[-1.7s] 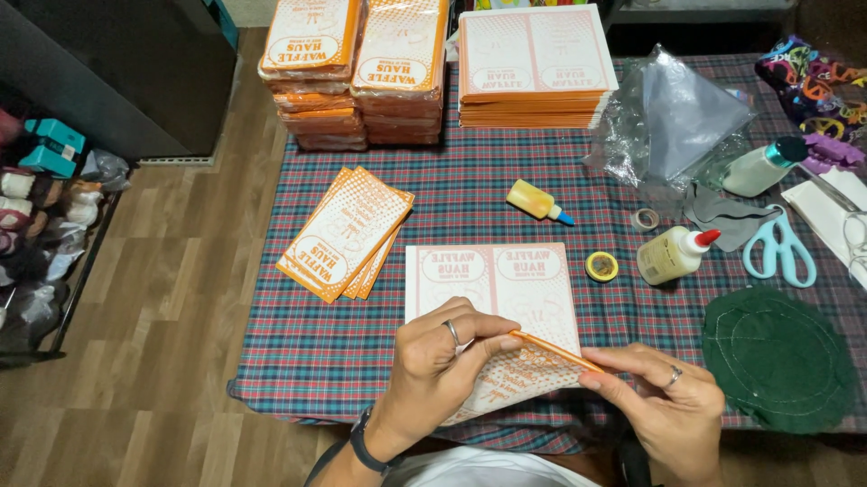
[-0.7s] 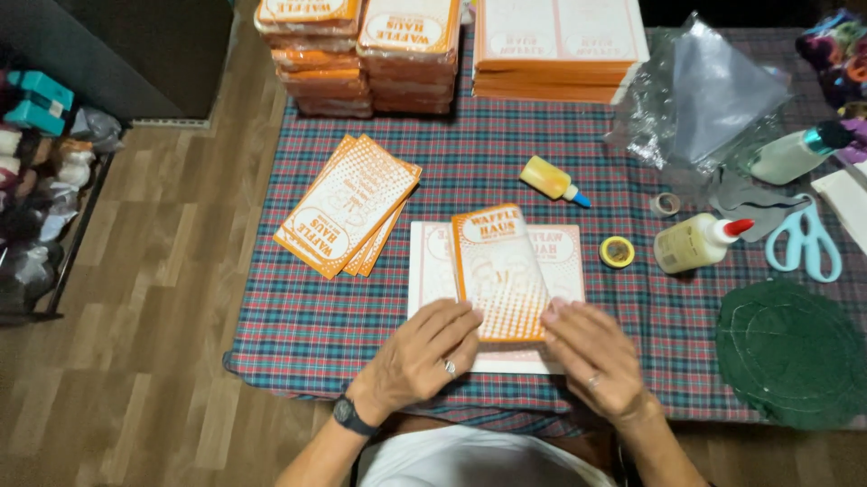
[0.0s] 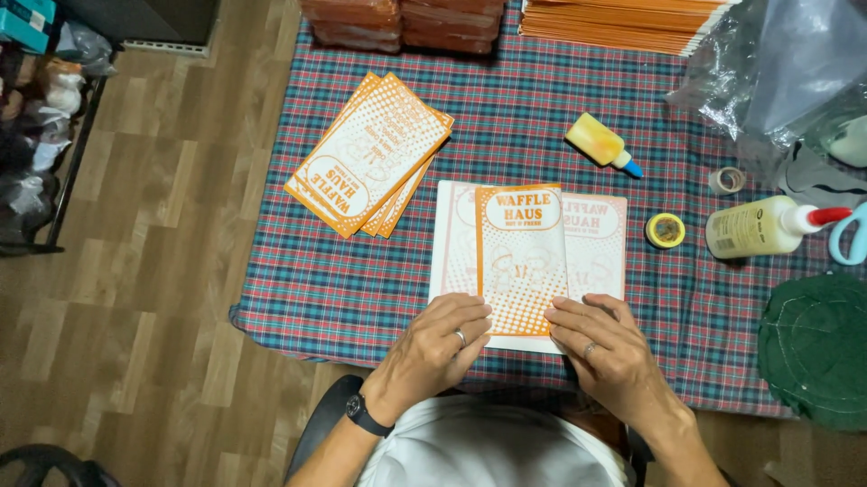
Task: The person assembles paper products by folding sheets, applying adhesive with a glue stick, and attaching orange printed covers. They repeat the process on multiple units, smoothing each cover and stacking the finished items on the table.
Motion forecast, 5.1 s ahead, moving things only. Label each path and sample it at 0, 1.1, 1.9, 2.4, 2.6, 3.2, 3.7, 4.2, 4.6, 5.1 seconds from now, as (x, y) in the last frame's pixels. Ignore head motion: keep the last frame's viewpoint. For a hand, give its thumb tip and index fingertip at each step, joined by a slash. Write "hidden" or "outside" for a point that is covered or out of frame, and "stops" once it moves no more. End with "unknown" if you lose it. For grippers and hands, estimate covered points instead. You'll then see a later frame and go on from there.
orange Waffle Haus paper bag: (522, 261) (523, 262) (528, 262) (531, 265) (531, 264) (529, 258) (531, 265) (533, 284) stops
small round yellow cap: (665, 230) (665, 230) (665, 230) (676, 237) (676, 243) (622, 304) (567, 246) (552, 288) (558, 231) (593, 326)
left hand: (489, 337)/(490, 326) (475, 319)/(495, 320) (497, 326)/(501, 288) (498, 327)/(503, 298) (498, 325)/(503, 299) (497, 331)/(500, 295) (498, 340)/(503, 301) (489, 349)/(499, 313) (494, 347)/(498, 309) (494, 344)/(508, 303)
right hand: (556, 339)/(547, 330) (551, 329)/(554, 323) (578, 319)/(577, 306) (659, 247)/(671, 239) (655, 244)/(668, 226) (592, 317)/(611, 295) (553, 252)/(563, 232) (542, 293)/(551, 264) (544, 241)/(552, 220) (578, 332)/(589, 312)

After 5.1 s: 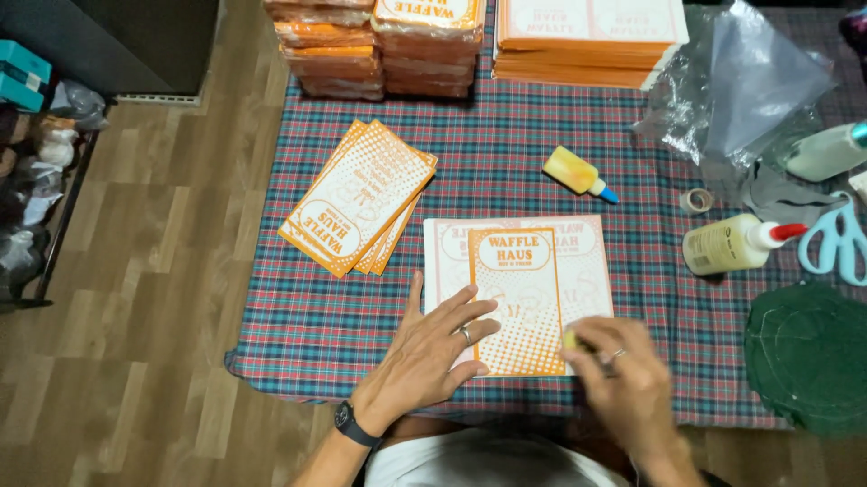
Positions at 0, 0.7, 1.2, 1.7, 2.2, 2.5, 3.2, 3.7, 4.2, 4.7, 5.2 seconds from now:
orange Waffle Haus paper bag: (516, 302) (513, 294) (506, 327) (505, 342) (357, 161) (351, 176) (359, 181) (364, 183) (357, 182) stops
small round yellow cap: (576, 341) (601, 342) (675, 304) (676, 300) (679, 302) (678, 301) (686, 303) stops
left hand: (483, 365)/(493, 323) (487, 364)/(485, 332) (537, 388)/(515, 378) (534, 387)/(538, 370) (336, 119)/(329, 115) (365, 148)/(337, 135) (375, 147)/(343, 135) (378, 151)/(348, 140) (382, 167)/(376, 152) (455, 372)/(441, 299) (457, 361)/(443, 311)
right hand: (562, 348)/(571, 327) (592, 349)/(597, 330) (658, 298)/(672, 285) (658, 297)/(671, 283) (661, 299)/(673, 286) (661, 299)/(674, 283) (430, 173)/(435, 149) (432, 155)/(427, 140) (504, 193)/(496, 175) (596, 375)/(619, 321) (598, 369)/(617, 335)

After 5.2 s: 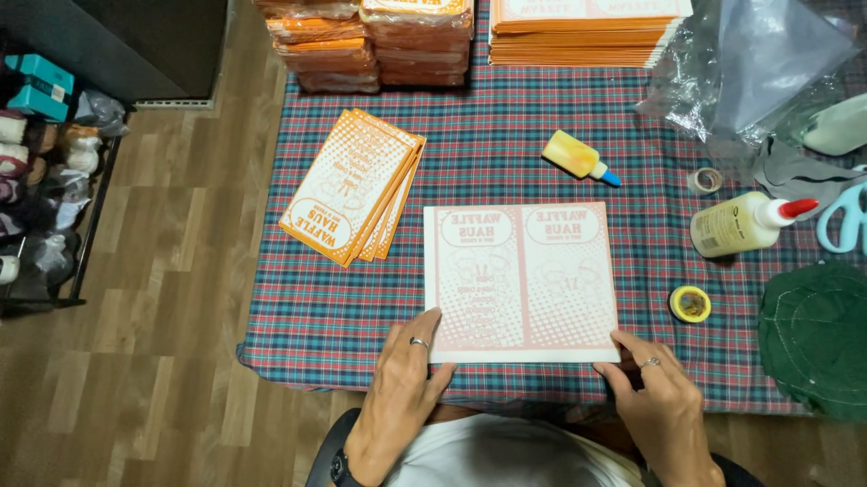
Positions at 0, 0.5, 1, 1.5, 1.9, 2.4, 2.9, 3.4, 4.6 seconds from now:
left hand: (452, 361)/(435, 311) (458, 368)/(432, 309) (457, 367)/(432, 303) (541, 437)/(561, 365) (547, 465)/(579, 391) (485, 385)/(471, 326) (440, 354)/(422, 303) (452, 358)/(434, 331) (452, 358)/(432, 334)
right hand: (600, 368)/(618, 332) (591, 377)/(618, 326) (584, 373)/(609, 319) (527, 401)/(526, 360) (519, 409)/(521, 390) (563, 367)/(574, 312) (590, 359)/(608, 326) (590, 361)/(608, 331) (584, 360)/(600, 338)

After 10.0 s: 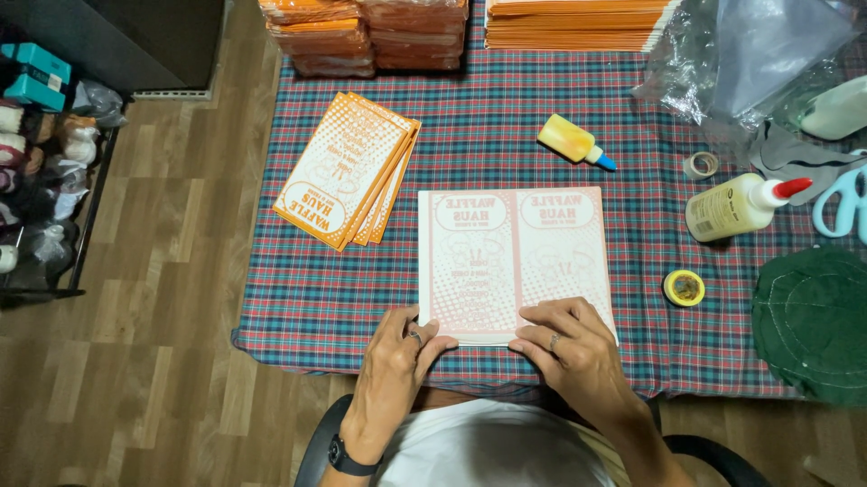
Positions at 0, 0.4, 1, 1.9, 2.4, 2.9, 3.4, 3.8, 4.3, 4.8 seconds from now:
left hand: (450, 341)/(429, 324) (450, 337)/(431, 327) (446, 339)/(432, 323) (446, 348)/(432, 322) (442, 345)/(427, 330) (437, 335)/(430, 329) (438, 328)/(430, 328) (441, 320)/(434, 330) stops
right hand: (512, 340)/(516, 334) (505, 347)/(518, 332) (517, 332)/(519, 329) (517, 332)/(518, 332) (517, 332)/(518, 331) (518, 333)/(519, 334) (519, 331)/(523, 331) (519, 324)/(526, 325) stops

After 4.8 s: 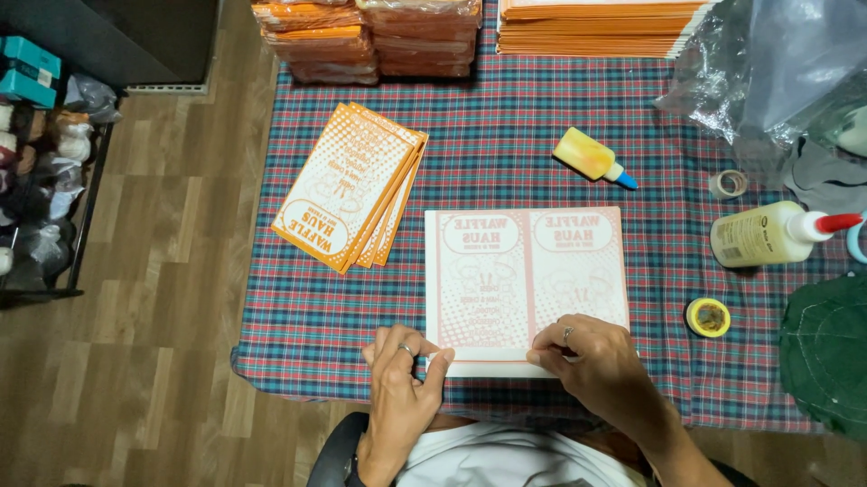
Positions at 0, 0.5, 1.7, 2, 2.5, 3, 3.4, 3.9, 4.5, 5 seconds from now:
small round yellow cap: (707, 317) (707, 317) (707, 317) (707, 317) (707, 317) (707, 317) (672, 310) (616, 355) (540, 362) (504, 370)
left hand: (450, 352)/(435, 360) (461, 359)/(453, 352) (518, 429)/(535, 352) (517, 428)/(533, 350) (516, 426)/(533, 349) (514, 417)/(528, 345) (518, 417)/(523, 346) (522, 415)/(528, 348) (534, 412)/(524, 348) (520, 407)/(480, 351)
right hand: (534, 355)/(539, 354) (532, 356)/(540, 355) (559, 357)/(560, 351) (556, 352)/(563, 353) (575, 353)/(585, 351) (626, 346)/(619, 334) (649, 325)/(668, 319) (604, 376)/(613, 357) (540, 378)/(549, 362) (506, 383)/(509, 356)

